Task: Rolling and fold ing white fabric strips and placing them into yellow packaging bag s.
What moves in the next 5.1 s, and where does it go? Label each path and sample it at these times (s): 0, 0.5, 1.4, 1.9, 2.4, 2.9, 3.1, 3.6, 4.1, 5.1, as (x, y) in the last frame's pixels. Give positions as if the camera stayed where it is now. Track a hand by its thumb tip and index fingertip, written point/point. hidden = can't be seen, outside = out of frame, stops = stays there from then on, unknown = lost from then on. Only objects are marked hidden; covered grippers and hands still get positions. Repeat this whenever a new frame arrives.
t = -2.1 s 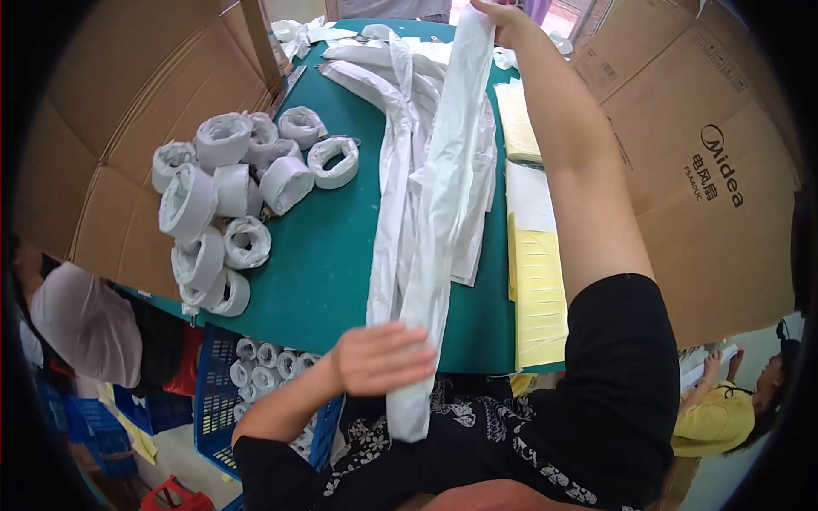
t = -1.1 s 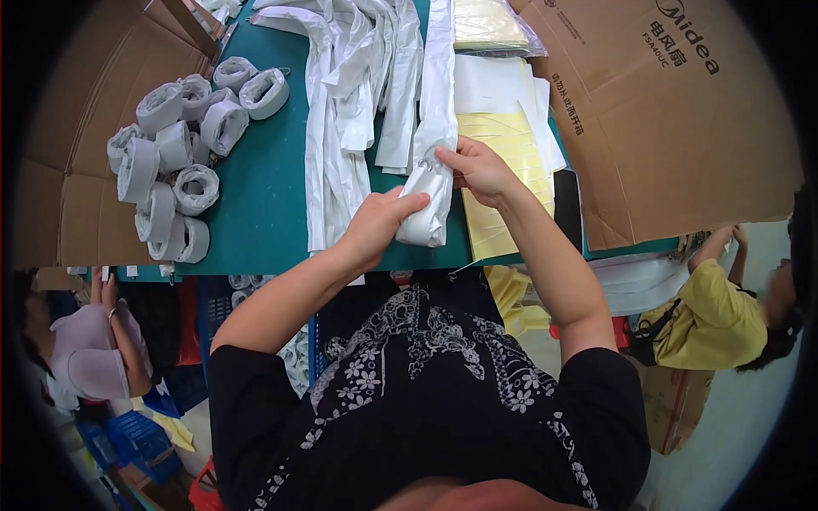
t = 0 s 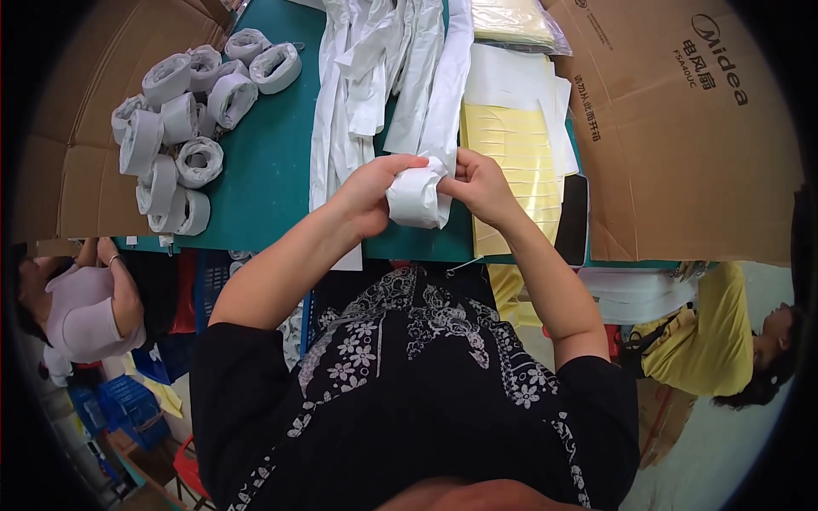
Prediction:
white fabric strip (wound into a coil): (423, 185) (437, 164) (456, 125) (454, 133) (442, 158) (451, 136) (482, 147) (567, 140) (500, 127) (503, 151)
yellow backing sheet: (514, 176) (514, 176) (514, 176) (514, 176) (514, 176) (514, 176) (514, 176) (514, 176) (515, 189) (580, 297)
small white adhesive strip: hidden hidden hidden hidden hidden hidden hidden hidden (402, 6) (467, 143)
left hand: (421, 157)/(436, 166) (405, 150)/(420, 153) (438, 134)/(442, 121) (445, 172)/(450, 167) (436, 115)/(457, 132) (458, 130)/(463, 121) (469, 110)/(478, 131) (507, 109)/(507, 107) outside (467, 151)/(469, 133)
right hand: (435, 186)/(429, 165) (437, 154)/(425, 151) (453, 136)/(441, 131) (457, 110)/(435, 99) (452, 127)/(445, 110) (449, 180)/(464, 145) (483, 184)/(494, 155) (573, 158)/(566, 146) (495, 162)/(510, 145) (513, 167)/(500, 156)

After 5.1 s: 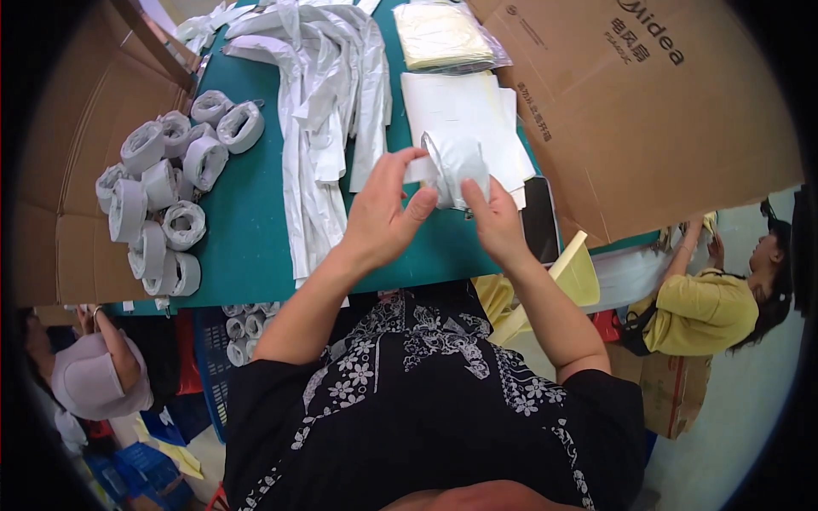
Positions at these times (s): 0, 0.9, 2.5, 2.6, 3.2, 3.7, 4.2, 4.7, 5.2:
white fabric strip (wound into a coil): (455, 170) (423, 171) (434, 158) (433, 160) (418, 158) (413, 191) (410, 211) (414, 217) (411, 223)
small white adhesive strip: (419, 170) (401, 209) hidden hidden (426, 171) (405, 175) (404, 183) (406, 205) (409, 216)
left hand: (419, 177)/(420, 160) (419, 204)/(408, 211) (406, 192)/(383, 156) (413, 196)/(395, 158) (420, 195)/(407, 188) (410, 205)/(408, 194) (408, 215)/(404, 203) (400, 216)/(412, 198) (405, 233)/(411, 198)
right hand: (468, 182)/(456, 175) (427, 205)/(431, 191) (443, 202)/(451, 177) (444, 205)/(453, 181) (432, 205)/(444, 175) (426, 208)/(418, 170) (414, 210)/(423, 208) (415, 204)/(416, 207) (413, 202)/(406, 214)

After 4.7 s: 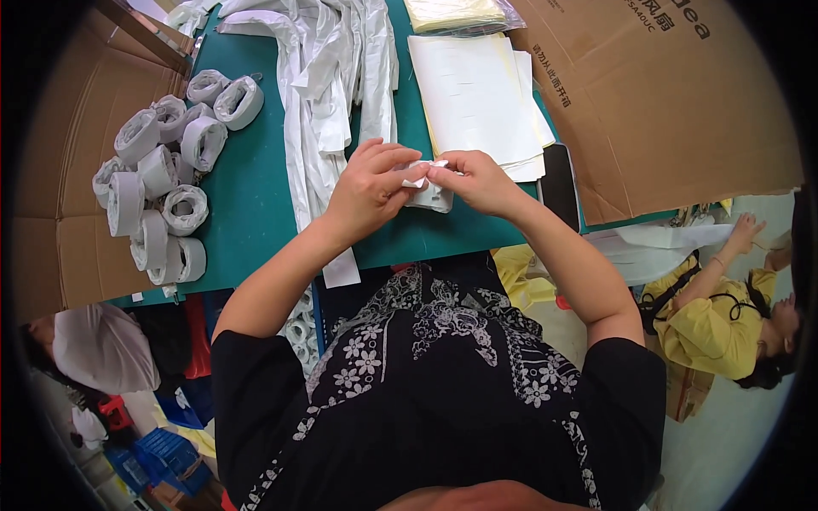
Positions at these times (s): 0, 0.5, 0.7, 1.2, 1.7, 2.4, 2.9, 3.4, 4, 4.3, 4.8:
white fabric strip (wound into a coil): (428, 188) (425, 195) (408, 187) (421, 212) (480, 62) (352, 39) (207, 87) stops
long white fabric strip: (380, 57) (380, 57) (380, 57) (380, 57) (380, 57) (380, 57) (380, 57) (380, 57) (387, 56) (400, 83) (396, 100)
left hand: (413, 188)/(426, 168) (419, 206)/(424, 168) (421, 196)/(426, 177) (406, 212)/(424, 199) (366, 177)/(344, 140) (294, 171)/(295, 170) (286, 171)/(288, 172) (291, 109)/(283, 103) (390, 101)/(391, 96) (400, 159)/(397, 150) (399, 141)/(411, 150)
right hand: (429, 175)/(430, 178) (427, 172)/(420, 184) (432, 155)/(424, 169) (430, 181)/(421, 201) (489, 101)/(490, 79) (364, 63)/(365, 49) (359, 107)/(360, 97) (479, 168)/(480, 135) (412, 83)/(409, 95) (395, 72)/(390, 83) (392, 82)/(384, 88)

